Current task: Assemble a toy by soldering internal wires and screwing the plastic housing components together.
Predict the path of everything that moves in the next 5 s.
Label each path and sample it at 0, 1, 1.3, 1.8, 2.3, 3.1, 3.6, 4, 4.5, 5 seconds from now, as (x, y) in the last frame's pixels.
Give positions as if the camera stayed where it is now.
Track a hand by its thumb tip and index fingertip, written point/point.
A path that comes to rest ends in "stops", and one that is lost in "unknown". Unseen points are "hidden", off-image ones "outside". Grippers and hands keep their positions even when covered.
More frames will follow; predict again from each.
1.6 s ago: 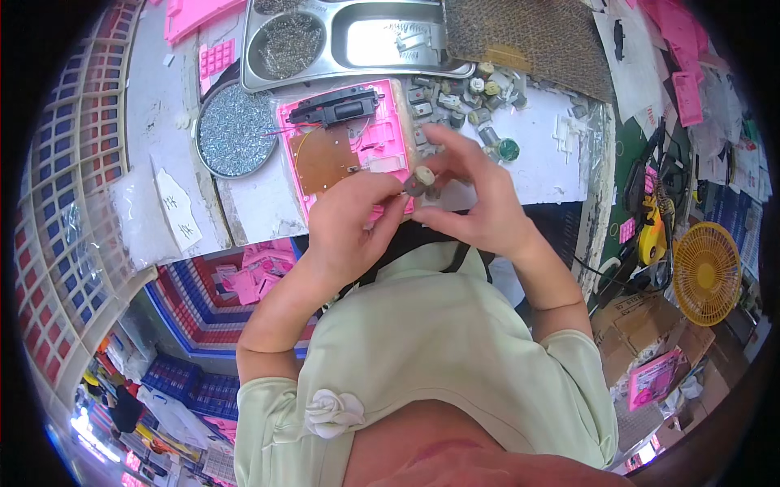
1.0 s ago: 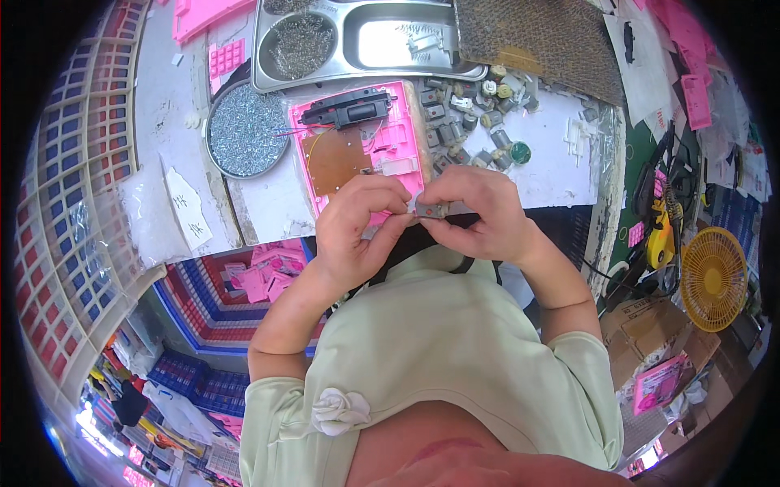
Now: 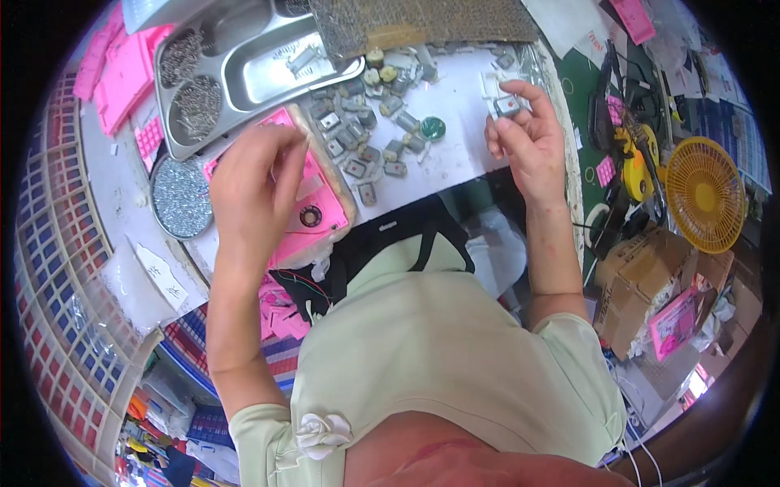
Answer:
small grey motor with white plastic piece: (507, 106) (484, 125) (483, 124) (482, 125) (480, 124) (447, 125) (447, 121) (374, 189) (360, 198) (353, 222)
tiny metal spring: hidden hidden hidden hidden hidden (325, 160) (349, 200) (357, 209) (352, 215) (339, 224)
left hand: (299, 149)/(295, 143) (327, 67)/(313, 54) (322, 67)/(312, 60) (319, 68)/(310, 66) (320, 63)/(310, 61) (311, 166)/(314, 161) (337, 207)/(338, 193) (353, 213)/(341, 191) (352, 226)/(331, 200) (338, 232)/(325, 226)
right hand: (498, 123)/(499, 88) (476, 146)/(477, 107) (474, 147)/(477, 107) (472, 147)/(475, 108) (471, 146)/(473, 107) (452, 142)/(440, 114) (452, 136)/(440, 113) (382, 204)/(363, 167) (367, 215)/(346, 178) (361, 233)/(343, 210)

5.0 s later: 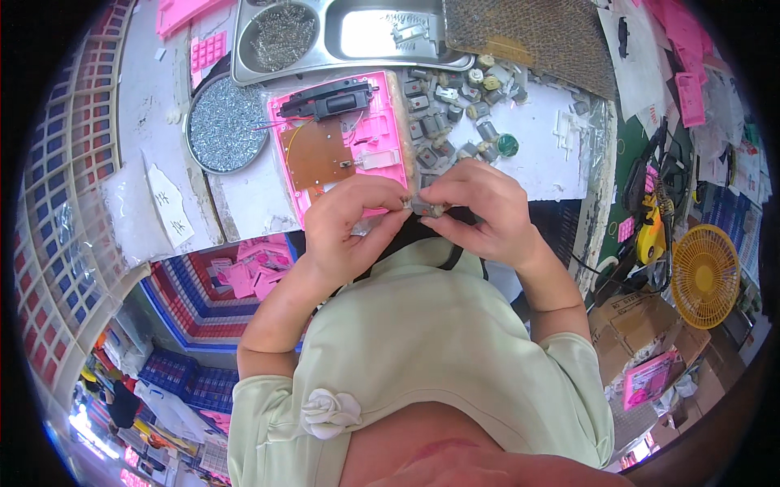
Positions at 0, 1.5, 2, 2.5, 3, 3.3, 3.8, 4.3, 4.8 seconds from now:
small grey motor with white plastic piece: (425, 207) (404, 206) (400, 205) (406, 205) (431, 207) (479, 180) (518, 144) stops
tiny metal spring: (408, 205) (392, 212) (389, 209) (401, 212) (413, 215) (420, 210) (405, 209) (400, 209) (407, 208)
left hand: (401, 212)/(397, 202) (386, 212)/(383, 203) (381, 213)/(375, 204) (383, 208)/(392, 190) (403, 217)/(408, 202) (409, 212)/(412, 200) (394, 209)/(397, 202) (390, 207)/(391, 200) (394, 207)/(399, 199)
right hand: (428, 220)/(427, 193) (416, 216)/(410, 203) (415, 215)/(407, 202) (420, 214)/(412, 200) (433, 225)/(417, 182) (481, 199)/(472, 154) (518, 161)/(515, 132) stops

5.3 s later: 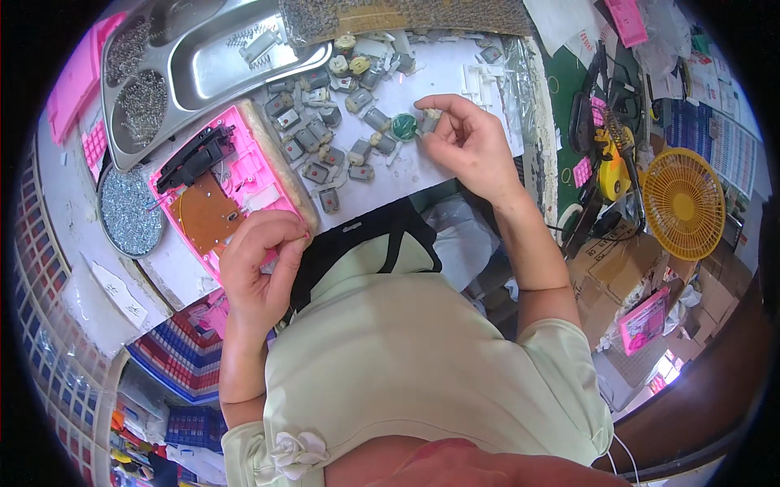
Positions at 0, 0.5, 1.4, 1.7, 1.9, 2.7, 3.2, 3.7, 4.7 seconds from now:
small grey motor with white plastic piece: (428, 122) (429, 120) (359, 188) (354, 175) (341, 178) (267, 208) (280, 179) (291, 190) (292, 214)
tiny metal spring: (310, 235) (313, 236) hidden hidden hidden hidden hidden (259, 230) (279, 236)
left hand: (297, 237)/(297, 230) (303, 240)/(301, 231) (309, 205)/(310, 189) (166, 222)/(204, 187) (142, 233)/(187, 192) (147, 242)/(210, 168) (251, 229)/(261, 199) (253, 235)/(252, 222) (278, 244)/(262, 217)
right hand: (425, 141)/(418, 111) (424, 133)/(416, 105) (378, 189)/(336, 167) (372, 182)/(331, 148) (355, 193)/(320, 152) (273, 234)/(254, 178) (288, 215)/(270, 149) (297, 221)/(274, 161) (303, 236)/(272, 192)

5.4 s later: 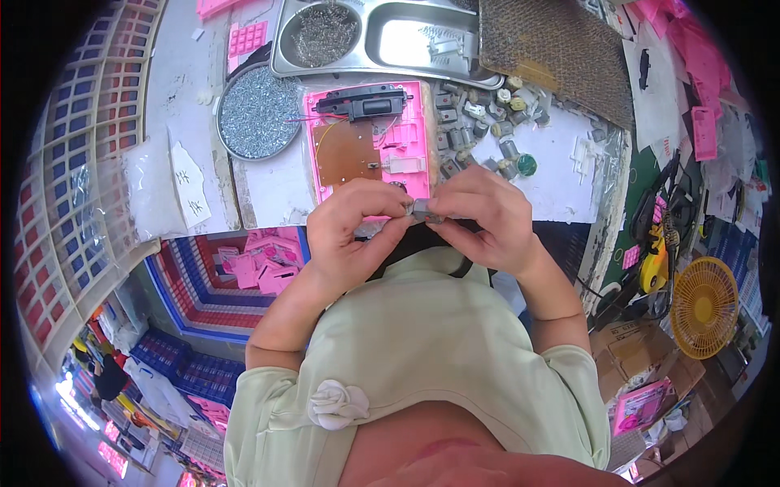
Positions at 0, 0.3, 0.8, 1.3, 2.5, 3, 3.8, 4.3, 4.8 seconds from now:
small grey motor with white plastic piece: (423, 211) (416, 212) (422, 200) (426, 192) (423, 204) (438, 222) (556, 174) (562, 168) (562, 168)
tiny metal spring: (409, 212) (404, 214) (386, 195) hidden (398, 208) hidden hidden hidden hidden
left hand: (403, 218)/(398, 207) (401, 214)/(397, 205) (380, 195)/(375, 189) (405, 203)/(400, 190) (391, 207)/(381, 198) (411, 219)/(423, 206) (393, 185)/(395, 177) (373, 184)/(375, 176) (363, 178)/(365, 172)
right hand: (433, 222)/(432, 203) (428, 221)/(424, 207) (433, 210)/(432, 199) (435, 209)/(435, 189) (433, 216)/(431, 205) (446, 231)/(444, 201) (556, 184)/(561, 164) (560, 183)/(567, 165) (553, 181)/(559, 164)

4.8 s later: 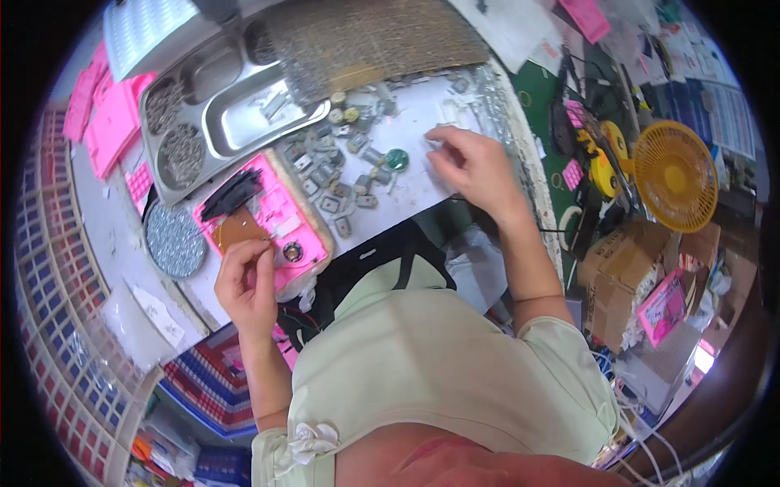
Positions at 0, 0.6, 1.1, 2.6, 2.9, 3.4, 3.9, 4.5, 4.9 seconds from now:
clear plastic syringe: hidden hidden hidden (574, 238) (463, 206) (504, 193) (446, 182) (437, 207) (446, 224)
clear needle cap: hidden hidden hidden (431, 226) (388, 247) (429, 177) (381, 240) (389, 251) (398, 272)
left hand: (265, 252)/(264, 247) (257, 256)/(253, 251) (255, 222)/(254, 216) (400, 311)/(405, 306) (374, 275)/(375, 267) (355, 253)/(353, 242) (369, 221)/(377, 234) (389, 250)/(377, 271) (394, 276)/(381, 291)

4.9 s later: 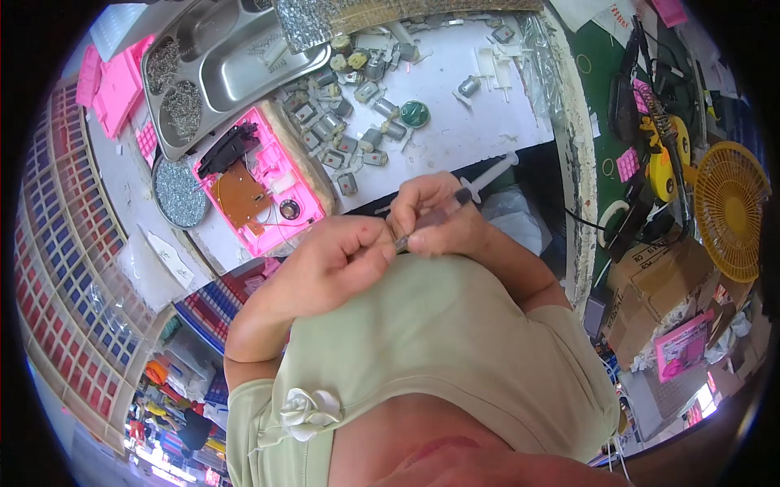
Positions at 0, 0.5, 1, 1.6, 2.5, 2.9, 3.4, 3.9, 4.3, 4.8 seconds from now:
clear plastic syringe: (459, 198) (454, 206) (522, 159) (505, 164) (491, 159) (490, 165) (496, 148) (503, 162) (491, 152) (506, 154)
clear needle cap: (395, 247) (369, 308) (339, 260) (340, 258) (331, 256) (328, 257) stops
left hand: (388, 253)/(373, 266) (353, 316)/(343, 323) (337, 268)/(323, 286) (339, 265)/(327, 278) (328, 261)/(319, 278) (324, 262)/(317, 278) (320, 262)/(316, 278) (317, 262)/(314, 278) stops
right hand: (409, 245)/(403, 230) (409, 257)/(415, 242) (455, 136)/(467, 131) (443, 136)/(454, 130) (438, 135)/(447, 130) (436, 129)/(445, 125) (437, 132)/(446, 128) (444, 135)/(451, 127) (436, 131)/(444, 125) (444, 136)/(452, 128)

